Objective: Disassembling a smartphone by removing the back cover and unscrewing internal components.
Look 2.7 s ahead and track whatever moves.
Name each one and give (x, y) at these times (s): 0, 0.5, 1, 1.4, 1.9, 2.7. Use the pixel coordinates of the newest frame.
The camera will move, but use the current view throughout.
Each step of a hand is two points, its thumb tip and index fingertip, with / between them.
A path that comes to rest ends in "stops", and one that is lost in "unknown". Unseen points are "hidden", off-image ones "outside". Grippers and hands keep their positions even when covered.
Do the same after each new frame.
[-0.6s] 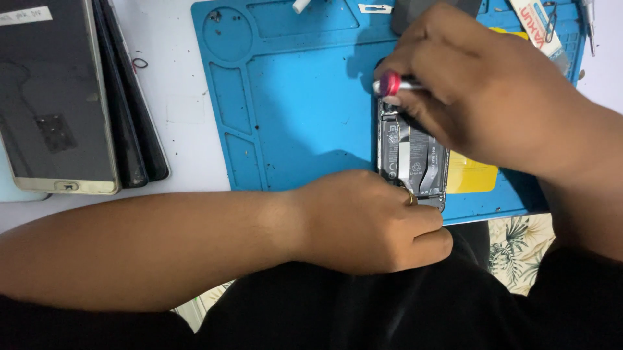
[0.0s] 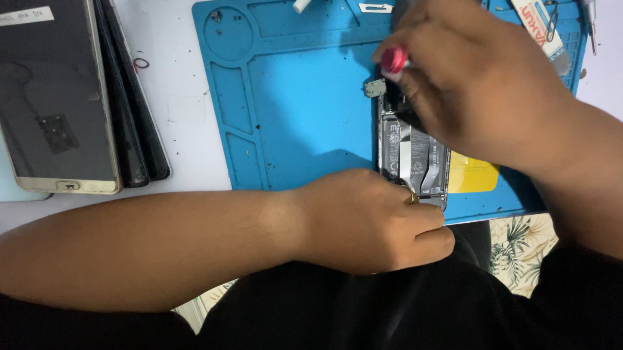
silver screwdriver with red cap: (396, 62) (380, 96) (505, 42) (494, 55) (471, 57) (409, 85)
small metal shield plate: (375, 88) (361, 76) (346, 60) stops
right hand: (401, 63)/(391, 56) (374, 95)/(368, 79) (501, 60)/(516, 82) (436, 80)/(429, 53) (428, 81)/outside (422, 114)/(421, 76)

